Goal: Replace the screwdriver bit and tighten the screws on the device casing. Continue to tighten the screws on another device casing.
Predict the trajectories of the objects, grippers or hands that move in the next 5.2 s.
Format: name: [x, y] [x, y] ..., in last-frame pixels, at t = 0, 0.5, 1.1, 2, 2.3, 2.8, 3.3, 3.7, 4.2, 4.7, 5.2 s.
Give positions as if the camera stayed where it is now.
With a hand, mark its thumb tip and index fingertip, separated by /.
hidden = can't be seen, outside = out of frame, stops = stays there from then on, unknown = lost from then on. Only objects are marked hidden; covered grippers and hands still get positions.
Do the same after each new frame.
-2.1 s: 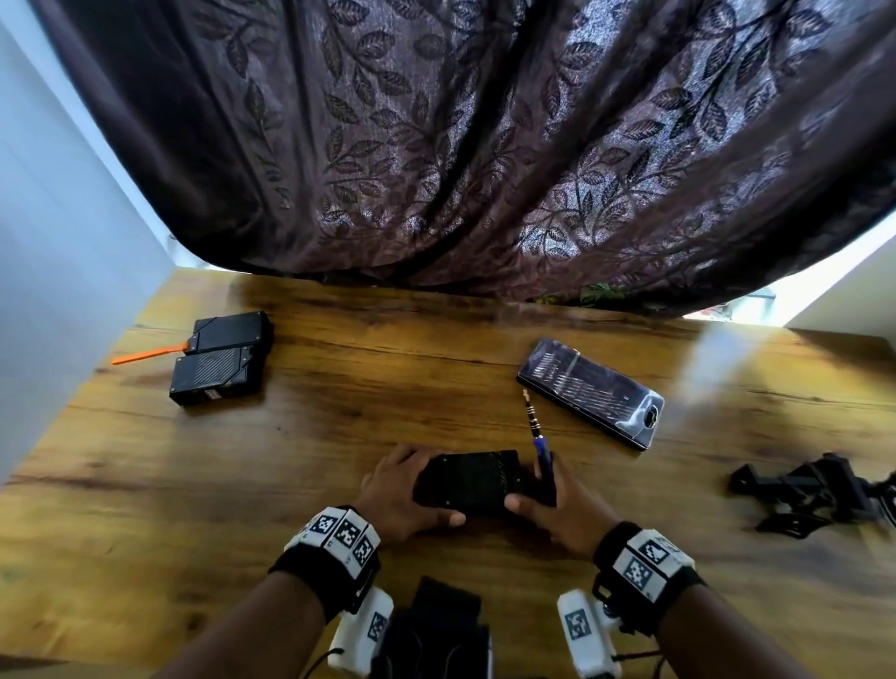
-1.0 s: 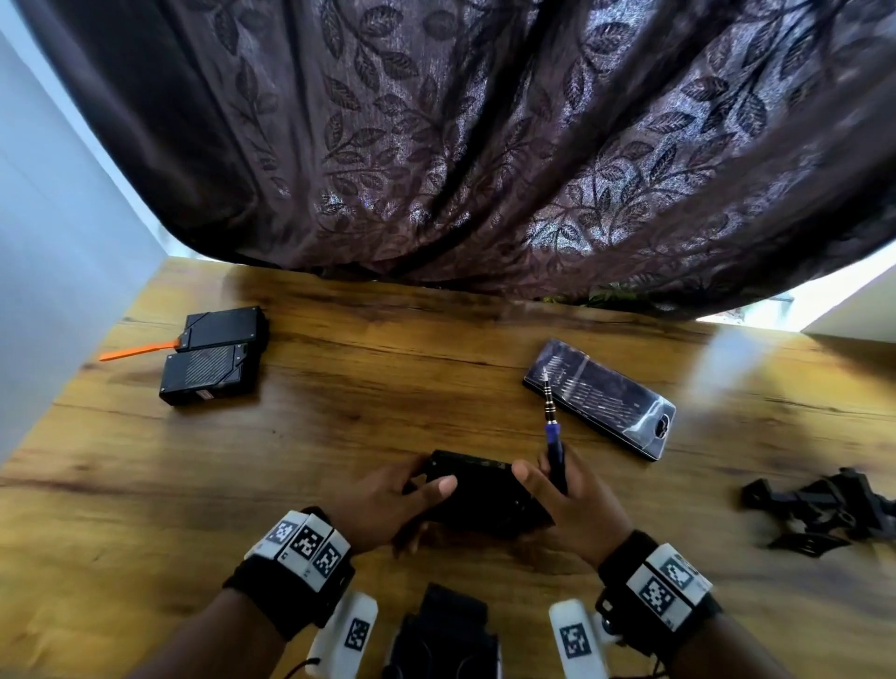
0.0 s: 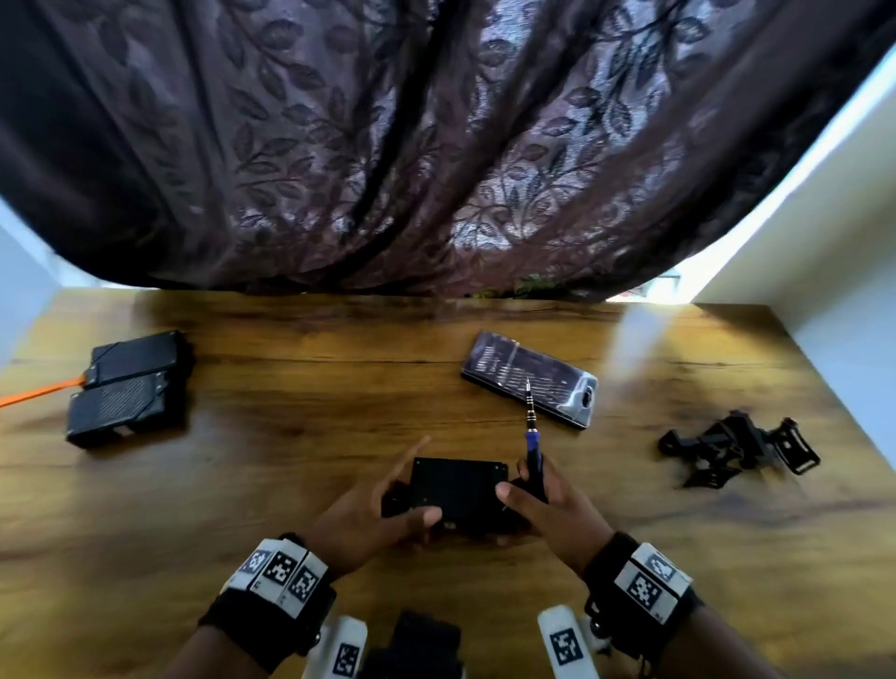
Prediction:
blue and black precision screwdriver: [533, 442] [647, 469] [707, 428] [466, 413] [372, 405] [421, 422] [535, 444] [628, 457] [616, 438] [596, 409] [584, 438]
smooth black device casing: [459, 494] [586, 493] [662, 456] [669, 450] stops
black device casing with carbon-pattern panel: [123, 410] [123, 410] [123, 410] [123, 410] [158, 406] [187, 417] [332, 447] [467, 484] [462, 478] [475, 491] [482, 492]
left hand: [443, 508]/[429, 440] [573, 525]/[572, 452] [650, 487]/[633, 429] [245, 450]/[224, 421] [171, 406]/[46, 394] [194, 415]/[94, 406] [382, 466]/[312, 427] [497, 514]/[476, 455] [510, 496]/[475, 432] [504, 491]/[509, 436] [495, 490]/[516, 439]
right hand: [495, 486]/[512, 483] [609, 536]/[627, 477] [697, 482]/[699, 440] [470, 422]/[479, 447] [372, 418]/[392, 439] [410, 433]/[435, 460] [536, 459]/[556, 487] [627, 468]/[636, 491] [623, 451]/[628, 433] [599, 419]/[610, 403] [592, 439]/[604, 428]

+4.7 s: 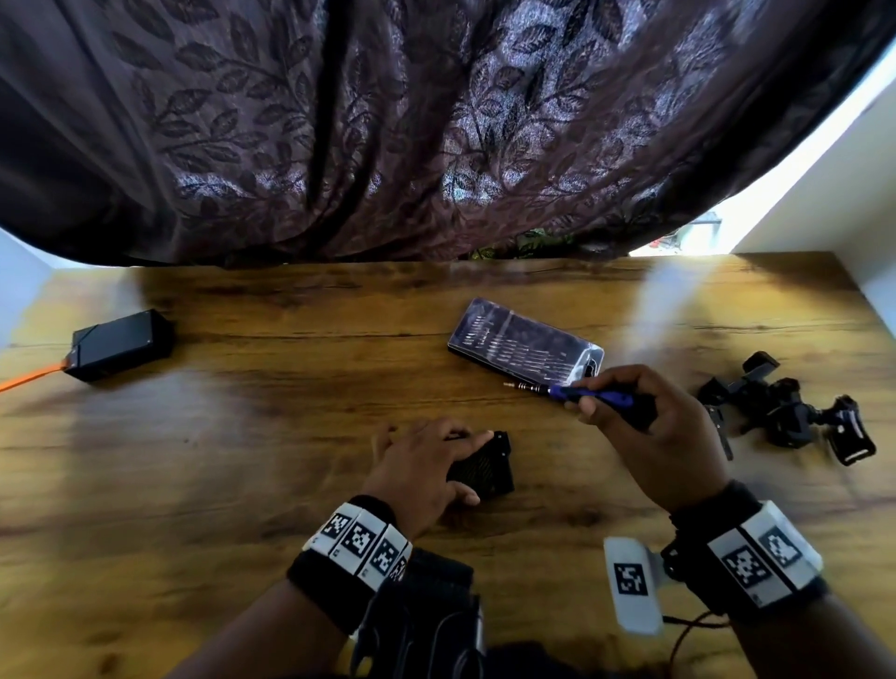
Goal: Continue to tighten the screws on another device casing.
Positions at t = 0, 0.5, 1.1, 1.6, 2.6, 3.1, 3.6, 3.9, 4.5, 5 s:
blue and black precision screwdriver: [580, 395] [563, 429] [558, 428] [550, 425] [496, 421] [516, 409] [519, 413] [521, 408] [516, 405] [510, 408]
left hand: [480, 480]/[490, 419] [472, 478]/[497, 422] [472, 477]/[495, 422] [475, 477]/[495, 420] [470, 468]/[480, 416] [472, 466]/[480, 412] [469, 465]/[480, 410] [468, 464]/[480, 412] [472, 473]/[479, 413] [471, 471]/[478, 412]
right hand: [583, 407]/[595, 389] [574, 430]/[586, 418] [566, 430]/[577, 417] [556, 429]/[568, 417] [514, 421]/[470, 414] [507, 401]/[506, 388] [506, 397]/[526, 392] [534, 407]/[508, 401] [520, 402]/[489, 383] [508, 406]/[477, 378]

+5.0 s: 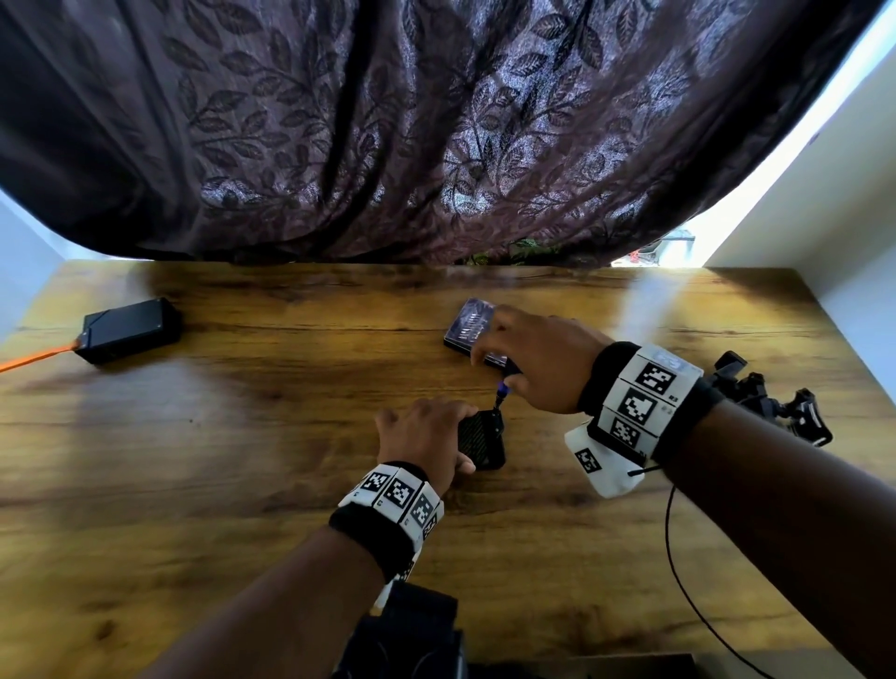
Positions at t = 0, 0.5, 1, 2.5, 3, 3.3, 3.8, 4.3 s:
blue and black precision screwdriver: [504, 385] [497, 390] [505, 388] [511, 381] [507, 387] [522, 373] [560, 369] [550, 386]
left hand: [466, 451]/[473, 397] [465, 448]/[473, 395] [465, 448]/[473, 396] [466, 445]/[473, 395] [470, 450]/[474, 393] [469, 448]/[475, 392] [467, 452]/[494, 400] [460, 457]/[492, 402]
right hand: [502, 383]/[474, 358] [481, 374]/[482, 375] [499, 386]/[504, 384] [513, 386]/[501, 378] [490, 367]/[503, 359] [496, 397]/[505, 386] [544, 365]/[556, 352] [535, 384]/[544, 386]

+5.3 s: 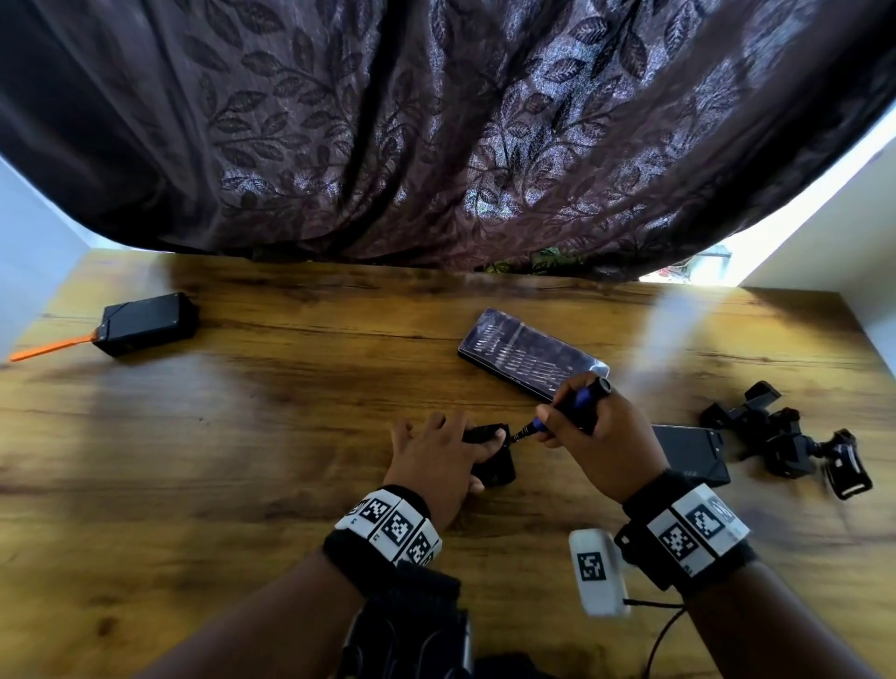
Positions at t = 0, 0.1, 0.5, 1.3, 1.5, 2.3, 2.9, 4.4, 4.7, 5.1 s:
blue and black precision screwdriver: [559, 413] [557, 413] [530, 401] [521, 419] [524, 423] [523, 415] [519, 419] [529, 410] [530, 417] [496, 416]
black device casing with carbon-pattern panel: [484, 456] [485, 456] [486, 456] [486, 457] [486, 458] [486, 457] [486, 458] [473, 456] [459, 457] [456, 457]
left hand: [469, 473]/[505, 422] [471, 472]/[505, 422] [480, 472]/[503, 422] [480, 471]/[504, 421] [477, 468]/[504, 421] [479, 469]/[504, 421] [479, 471]/[503, 421] [468, 490]/[477, 402] [432, 477]/[434, 404] [440, 477]/[442, 424]
right hand: [539, 412]/[551, 408] [535, 415]/[549, 408] [509, 427]/[503, 360] [525, 417]/[506, 405] [503, 398]/[514, 391] [532, 415]/[518, 404] [519, 423]/[512, 413] [508, 424]/[506, 418] [518, 419]/[540, 404] [494, 417]/[510, 404]

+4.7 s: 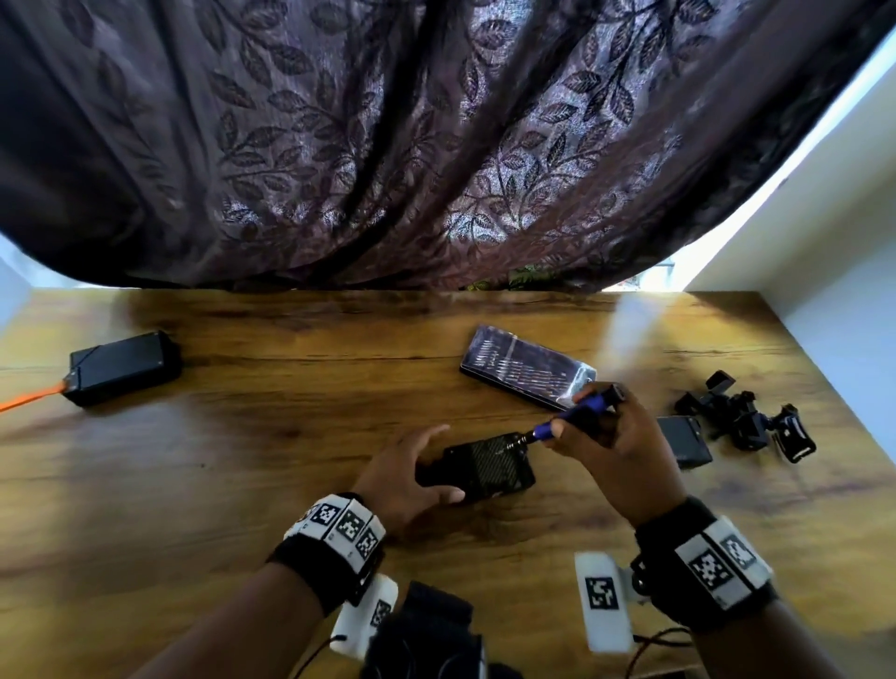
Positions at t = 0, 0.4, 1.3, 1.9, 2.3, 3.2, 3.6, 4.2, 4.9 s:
blue and black precision screwdriver: [563, 421] [520, 424] [519, 433] [472, 422] [462, 429] [469, 422] [471, 428] stops
left hand: [461, 491]/[450, 421] [469, 490]/[459, 440] [466, 490]/[462, 438] [469, 489]/[456, 440] stops
right hand: [552, 424]/[569, 408] [519, 425]/[531, 412] [529, 428]/[536, 423] [477, 431]/[462, 424] [447, 419]/[466, 408] [461, 431]/[466, 420] [468, 439]/[460, 421] [469, 440]/[479, 425] [472, 436]/[503, 431]

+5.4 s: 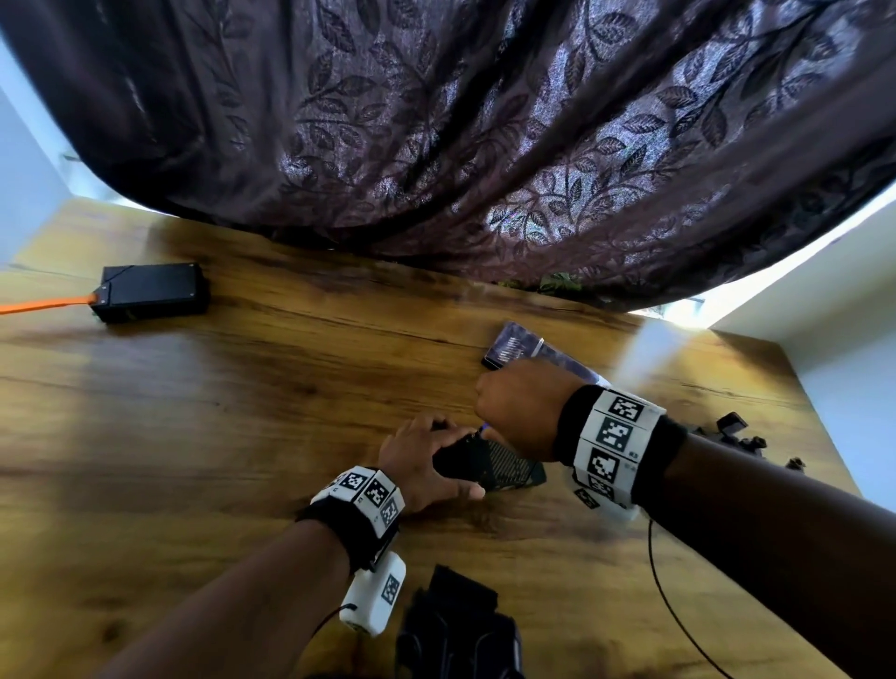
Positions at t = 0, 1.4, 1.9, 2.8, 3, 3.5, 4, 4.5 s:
blue and black precision screwdriver: [487, 427] [490, 421] [492, 419] [502, 418] [490, 413] [521, 401] [594, 422] [590, 440]
left hand: [481, 488]/[469, 422] [482, 487]/[468, 423] [482, 486]/[470, 423] [482, 485]/[470, 422] [482, 485]/[469, 421] [486, 486]/[469, 424] [466, 431]/[473, 428] [478, 476]/[472, 423]
right hand: [487, 427]/[498, 420] [489, 434]/[476, 406] [487, 426]/[502, 410] [511, 418]/[493, 420] [477, 411]/[482, 406] [503, 411]/[505, 404] [596, 419]/[593, 412] [602, 431]/[616, 405]

